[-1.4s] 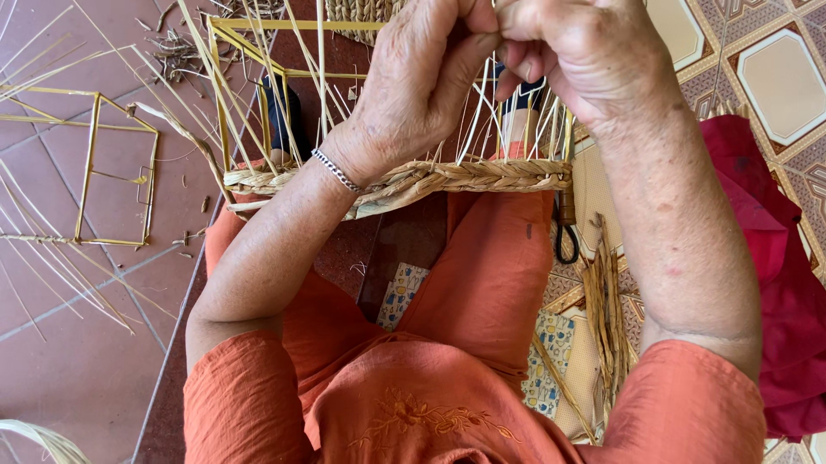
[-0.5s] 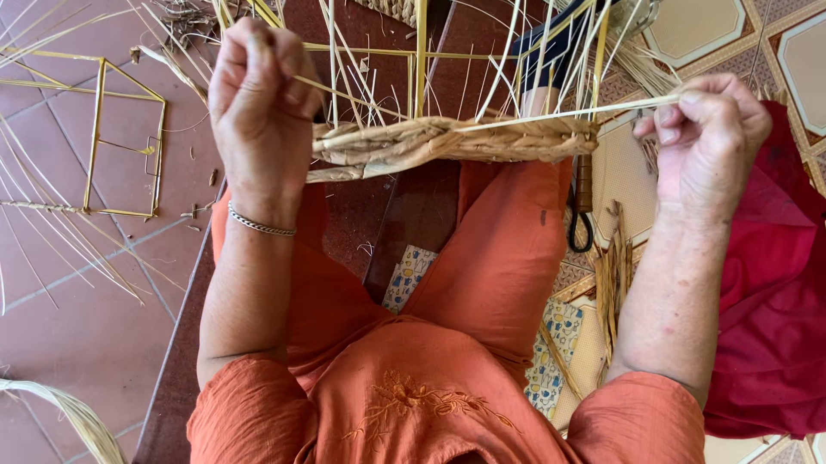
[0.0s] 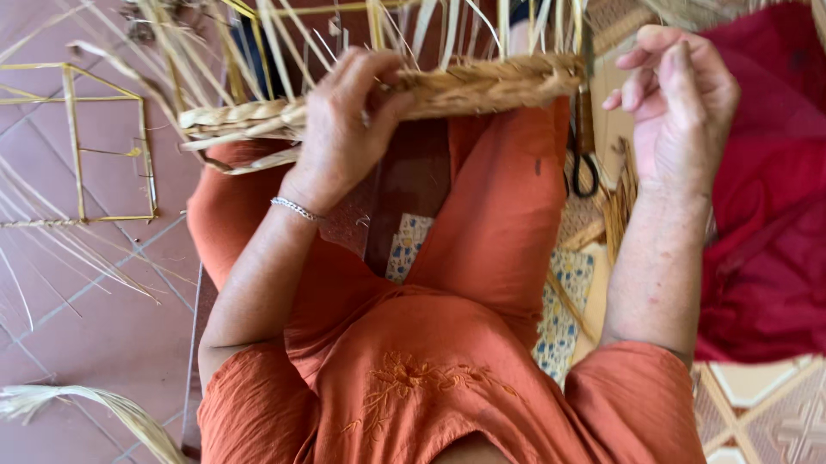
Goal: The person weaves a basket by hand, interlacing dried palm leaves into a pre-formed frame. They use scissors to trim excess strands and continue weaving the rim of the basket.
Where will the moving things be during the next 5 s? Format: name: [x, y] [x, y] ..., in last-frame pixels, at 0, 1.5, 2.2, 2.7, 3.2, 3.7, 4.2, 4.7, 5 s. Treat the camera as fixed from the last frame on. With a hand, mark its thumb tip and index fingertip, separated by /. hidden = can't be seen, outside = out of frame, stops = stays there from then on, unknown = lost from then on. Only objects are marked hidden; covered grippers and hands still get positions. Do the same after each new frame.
partly woven basket on wire frame: [400, 80] [357, 99] [348, 93] [349, 90] [362, 97] [363, 98] [358, 92] [360, 94] [352, 92]
black-handled scissors: [578, 155] [585, 223] [438, 197] [430, 193] [429, 192] [421, 188] [557, 193] [569, 199] [492, 171]
thin pale tying strand: [394, 77] [329, 79] [325, 78] [323, 79] [327, 53] [323, 56] [326, 92] [411, 211] [411, 211]
left hand: [405, 95]/[395, 63] [361, 81]/[354, 81] [365, 86]/[358, 83] [366, 86]/[357, 88] [366, 68]/[359, 76] [364, 72]/[360, 79] [364, 125]/[370, 115] [359, 162]/[345, 135] [332, 154]/[327, 140]
right hand: [672, 56]/[646, 62] [578, 226]/[577, 220] [491, 208]/[434, 207] [477, 198]/[424, 205] [466, 199]/[428, 205] [460, 200]/[424, 202] [548, 219]/[555, 198] [567, 217]/[583, 215] [445, 139]/[435, 123]

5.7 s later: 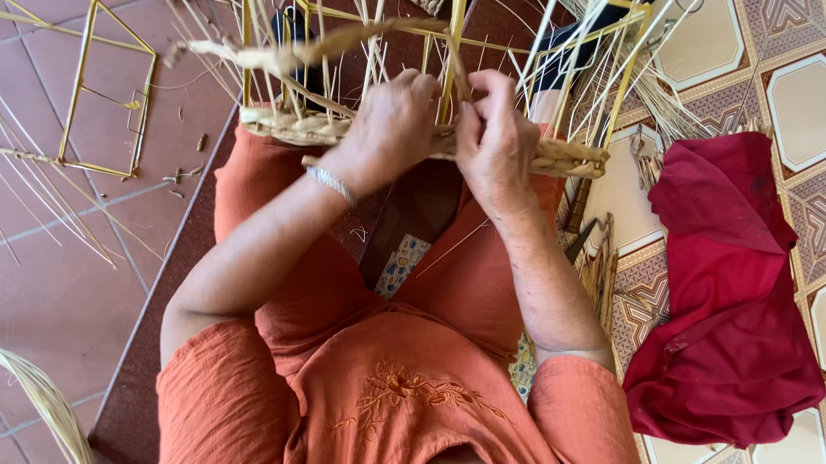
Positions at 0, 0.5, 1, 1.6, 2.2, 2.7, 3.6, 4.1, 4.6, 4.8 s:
partly woven basket on wire frame: [432, 129] [428, 130] [418, 135] [430, 132] [423, 126] [421, 127] [457, 138] [457, 141] [447, 138] [447, 131]
left hand: [435, 110]/[440, 97] [435, 71]/[427, 3] [423, 95]/[431, 83] [413, 91]/[431, 25] [377, 100]/[380, 93] [302, 125]/[321, 152] [258, 140]/[263, 119] [251, 138]/[263, 130] [373, 235]/[365, 199] [324, 196]/[336, 187]
right hand: [469, 96]/[473, 87] [451, 121]/[450, 132] [434, 51]/[418, 23] [447, 106]/[471, 72] [462, 80]/[489, 52] [448, 99]/[457, 90] [586, 160]/[628, 147] [572, 142]/[617, 137] [466, 169]/[465, 145] [447, 159]/[440, 136]

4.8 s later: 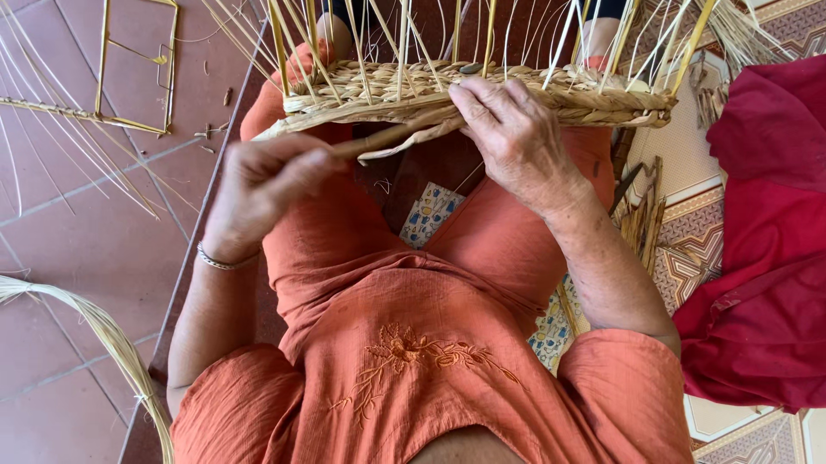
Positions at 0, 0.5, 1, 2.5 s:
partly woven basket on wire frame: [465, 85] [469, 91] [465, 86] [536, 106]
bundle of dried brown leaves: [643, 238] [643, 238] [643, 238] [655, 341]
left hand: [328, 163]/[341, 153] [426, 91]/[420, 92] [430, 141]/[445, 141] [398, 111]/[400, 107]
right hand: [465, 118]/[456, 92] [479, 107]/[482, 94] [458, 92]/[468, 89] [656, 253]/[661, 251]

